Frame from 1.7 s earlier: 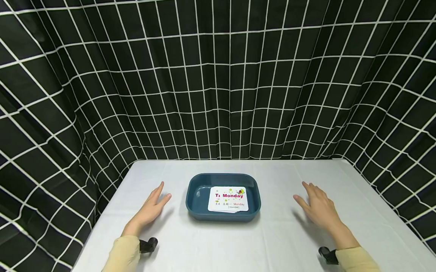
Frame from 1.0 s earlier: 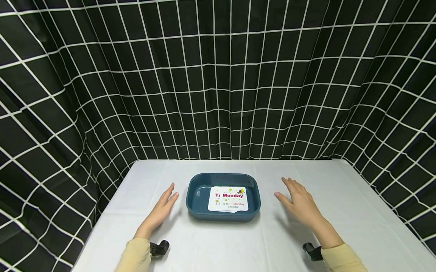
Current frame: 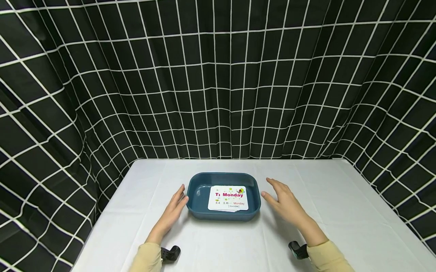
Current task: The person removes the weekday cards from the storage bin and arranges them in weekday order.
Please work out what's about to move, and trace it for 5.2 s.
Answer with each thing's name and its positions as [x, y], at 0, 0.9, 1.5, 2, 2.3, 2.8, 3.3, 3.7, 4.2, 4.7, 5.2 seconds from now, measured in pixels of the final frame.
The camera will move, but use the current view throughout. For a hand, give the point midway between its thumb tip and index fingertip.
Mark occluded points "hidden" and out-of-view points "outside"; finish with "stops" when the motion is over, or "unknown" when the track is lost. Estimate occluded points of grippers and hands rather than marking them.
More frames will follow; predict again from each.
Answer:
left hand: [190, 191] [193, 195] [195, 197] stops
right hand: [269, 185] [255, 187] [247, 182] [242, 181] [239, 182] [238, 185] [238, 188] [238, 192] [240, 194] [240, 197] [242, 199]

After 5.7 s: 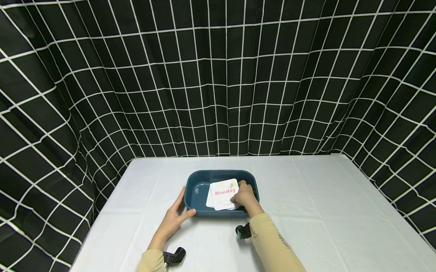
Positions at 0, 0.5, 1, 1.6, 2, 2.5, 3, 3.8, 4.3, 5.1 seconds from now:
white Monday card: [225, 194] [225, 192] [222, 192] [226, 184] [237, 179] [257, 177] [271, 176] [269, 188] stops
right hand: [240, 193] [239, 190] [236, 187] [238, 181] [249, 178] [272, 177] [286, 177] [285, 187] stops

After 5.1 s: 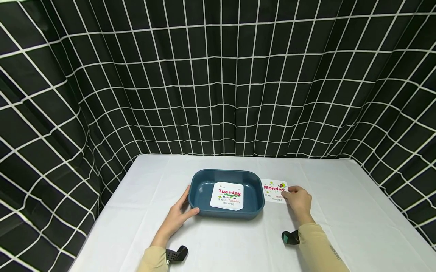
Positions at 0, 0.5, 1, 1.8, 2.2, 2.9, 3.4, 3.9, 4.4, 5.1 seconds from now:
right hand: [291, 192] [295, 185] [289, 177] [266, 169] [252, 171] [240, 179] [241, 183] [242, 188] [242, 192] [243, 196]

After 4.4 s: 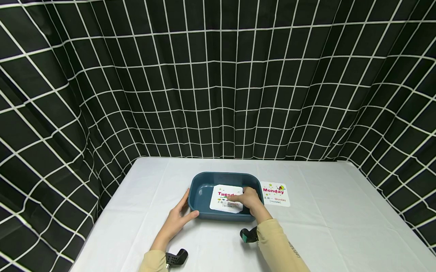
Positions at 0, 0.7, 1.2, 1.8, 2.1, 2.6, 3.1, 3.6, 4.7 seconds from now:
white Tuesday card: [227, 199] [227, 199] [226, 198] [227, 197] [228, 196] [229, 191] [237, 181] [266, 178] [305, 192]
right hand: [241, 195] [242, 198] [242, 200] [243, 196] [244, 193] [243, 188] [251, 179] [282, 178] [321, 192]

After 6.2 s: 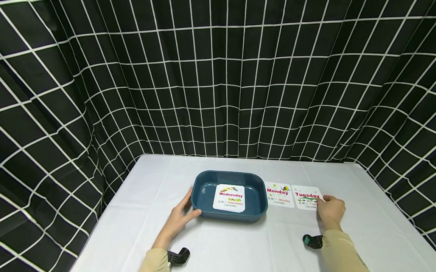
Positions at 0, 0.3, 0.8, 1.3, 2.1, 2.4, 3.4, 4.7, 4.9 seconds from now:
right hand: [328, 200] [331, 197] [341, 193] [345, 193] [326, 177] [306, 171] [268, 169] [243, 182] [242, 184]

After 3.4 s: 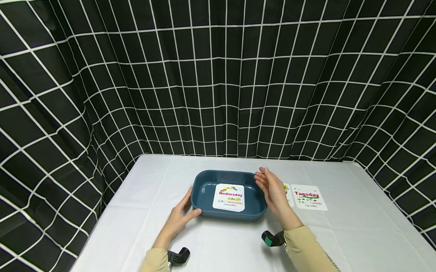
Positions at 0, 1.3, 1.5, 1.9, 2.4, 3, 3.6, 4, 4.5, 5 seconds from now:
right hand: [268, 168] [243, 181] [241, 183] [241, 185] [242, 187] [243, 191] [242, 194] [243, 195] stops

